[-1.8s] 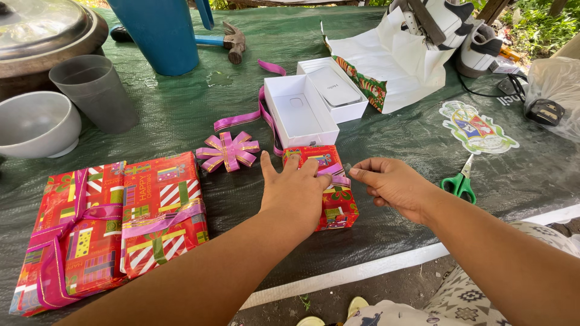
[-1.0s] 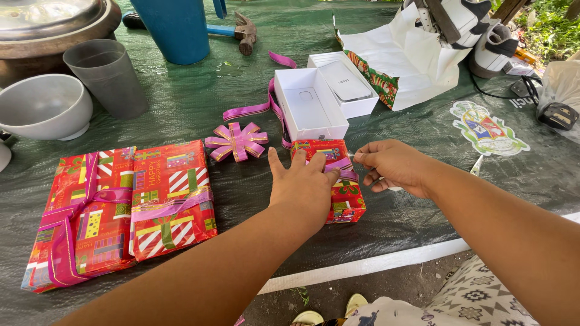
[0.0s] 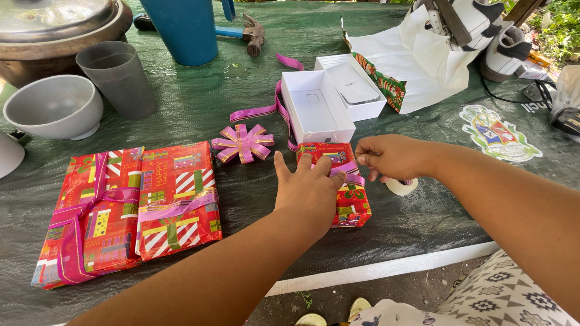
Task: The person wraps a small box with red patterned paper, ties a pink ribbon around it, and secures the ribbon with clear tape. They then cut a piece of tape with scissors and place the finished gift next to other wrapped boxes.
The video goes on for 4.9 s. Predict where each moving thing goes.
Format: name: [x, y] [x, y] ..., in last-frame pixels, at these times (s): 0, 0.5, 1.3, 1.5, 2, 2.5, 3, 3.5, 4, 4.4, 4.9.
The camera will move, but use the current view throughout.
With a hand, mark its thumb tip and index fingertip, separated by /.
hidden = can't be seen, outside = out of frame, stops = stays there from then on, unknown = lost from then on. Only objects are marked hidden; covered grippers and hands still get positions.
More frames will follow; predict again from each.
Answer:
strip of clear tape: [355, 159] [353, 157] [339, 171] [337, 172] [335, 172] hidden hidden hidden hidden hidden hidden
left hand: [325, 202]/[338, 177] [324, 204]/[338, 176] [321, 215]/[329, 179] [321, 215]/[328, 183] [319, 213]/[328, 184] [320, 214]/[328, 181] [320, 217]/[328, 184] [318, 216]/[329, 181] [316, 215]/[328, 183] [319, 216]/[328, 186] [322, 217]/[330, 189]
right hand: [360, 159]/[362, 165] [353, 156]/[358, 161] [345, 167]/[347, 175] [341, 168]/[346, 177] [336, 168]/[342, 178] [338, 169]/[345, 179] [336, 167]/[341, 176] [335, 167]/[344, 178] [330, 172]/[358, 186] [341, 162]/[368, 197] [330, 166]/[360, 193]

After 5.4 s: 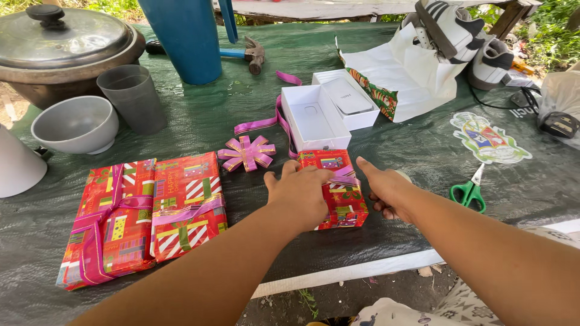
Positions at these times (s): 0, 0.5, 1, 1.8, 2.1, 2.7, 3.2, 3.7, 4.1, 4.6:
strip of clear tape: hidden hidden [335, 145] [331, 147] [335, 141] [334, 183] [332, 182] hidden hidden hidden
left hand: [316, 209]/[329, 179] [316, 208]/[330, 185] [315, 213]/[331, 187] [317, 217]/[332, 188] [317, 216]/[332, 188] [314, 205]/[322, 157] [316, 206]/[321, 160] [316, 197]/[321, 165] [317, 202]/[322, 169] [316, 202]/[323, 170]
right hand: [359, 157]/[370, 192] [348, 146]/[354, 154] [340, 145]/[343, 152] [336, 144]/[338, 151] [337, 137]/[340, 143] [339, 184]/[340, 191] [335, 182]/[335, 188] [333, 183]/[339, 189] [332, 185]/[342, 189] [334, 187]/[355, 191]

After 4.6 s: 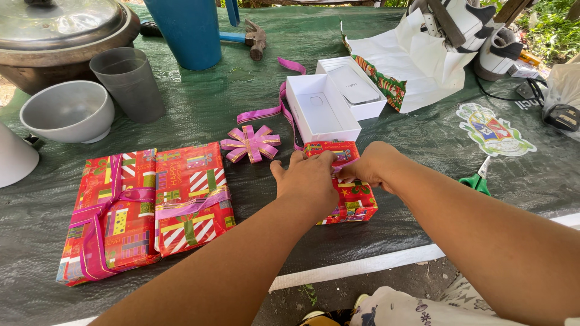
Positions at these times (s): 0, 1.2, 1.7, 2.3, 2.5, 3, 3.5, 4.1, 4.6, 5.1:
small red gift box with pink ribbon: [341, 181] [341, 183] [344, 183] [346, 181] [348, 182] [350, 182] stops
strip of clear tape: hidden hidden hidden [324, 137] [324, 138] [344, 125] [372, 166] [357, 169] stops
left hand: [324, 194]/[331, 161] [320, 199]/[336, 182] [328, 206]/[337, 176] [334, 217]/[340, 180] [334, 213]/[341, 181] [331, 208]/[342, 184] [333, 176]/[347, 169] [336, 181]/[340, 176] [334, 185]/[340, 176] [336, 186]/[340, 176]
right hand: [341, 178]/[363, 183] [345, 182]/[364, 200] [352, 159]/[366, 185] [334, 135]/[341, 144] [334, 136]/[343, 144] [349, 122]/[355, 130] [380, 166]/[377, 172] [365, 167]/[363, 178] stops

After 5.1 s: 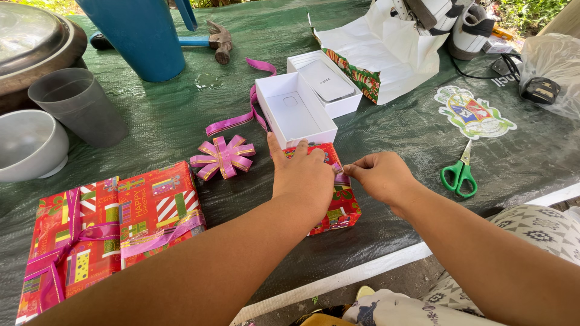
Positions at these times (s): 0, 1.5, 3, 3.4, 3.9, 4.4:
small red gift box with pink ribbon: [333, 189] [332, 190] [324, 190] [318, 192] stops
left hand: [317, 194]/[321, 182] [321, 190]/[324, 180] [331, 174]/[320, 172] [301, 166]/[301, 167] [278, 142]/[276, 146] [291, 141]/[272, 150]
right hand: [346, 168]/[349, 176] [347, 183]/[348, 164] [344, 191]/[344, 167] [342, 186]/[340, 164] [333, 182]/[333, 161] [335, 179]/[335, 160]

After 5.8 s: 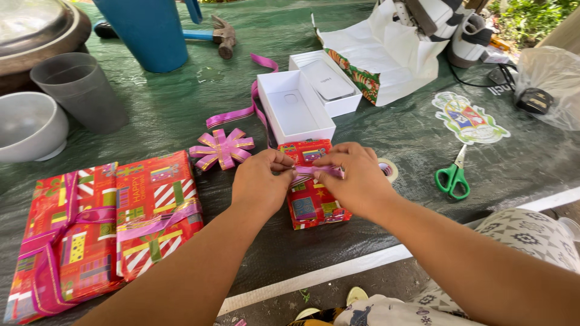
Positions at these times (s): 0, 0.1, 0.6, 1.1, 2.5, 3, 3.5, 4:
strip of clear tape: [300, 170] [301, 170] [299, 165] [299, 158] [293, 167] stops
left hand: [294, 173]/[290, 166] [295, 175]/[292, 166] [295, 179]/[292, 170] [293, 172]/[271, 152] [291, 172]/[290, 178] stops
right hand: [318, 177]/[317, 165] [312, 167]/[314, 157] [300, 161]/[306, 162] [304, 140]/[304, 147] [295, 157]/[298, 166] [297, 161]/[300, 169] [298, 165]/[304, 172] [294, 168]/[301, 168]

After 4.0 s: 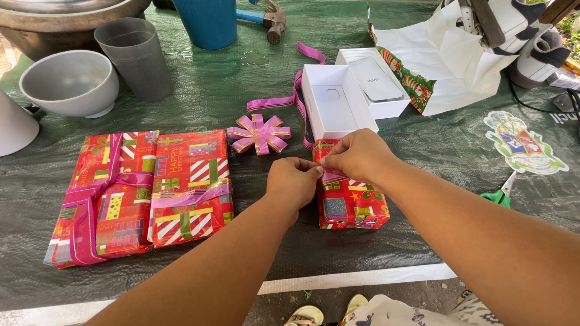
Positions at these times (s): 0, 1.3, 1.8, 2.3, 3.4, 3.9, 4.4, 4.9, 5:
small red gift box with pink ribbon: [351, 185] [351, 185] [354, 186] [347, 182] [367, 189] stops
roll of clear tape: [426, 181] [426, 181] [426, 181] hidden [433, 167] [473, 138] [458, 135] [478, 132] [479, 131]
left hand: [321, 169]/[319, 173] [322, 179]/[323, 168] [321, 173]/[321, 163] [316, 155]/[306, 164] [370, 148]/[351, 126] [461, 128]/[450, 117] [422, 113]/[434, 141] [465, 115]/[449, 140] [463, 114]/[446, 145]
right hand: [324, 163]/[332, 165] [323, 165]/[368, 143] [339, 148]/[376, 138] [388, 147]/[393, 151] [439, 174]/[431, 170] [475, 150]/[464, 140] [470, 142]/[452, 138] [498, 129]/[475, 132] [496, 128]/[474, 132]

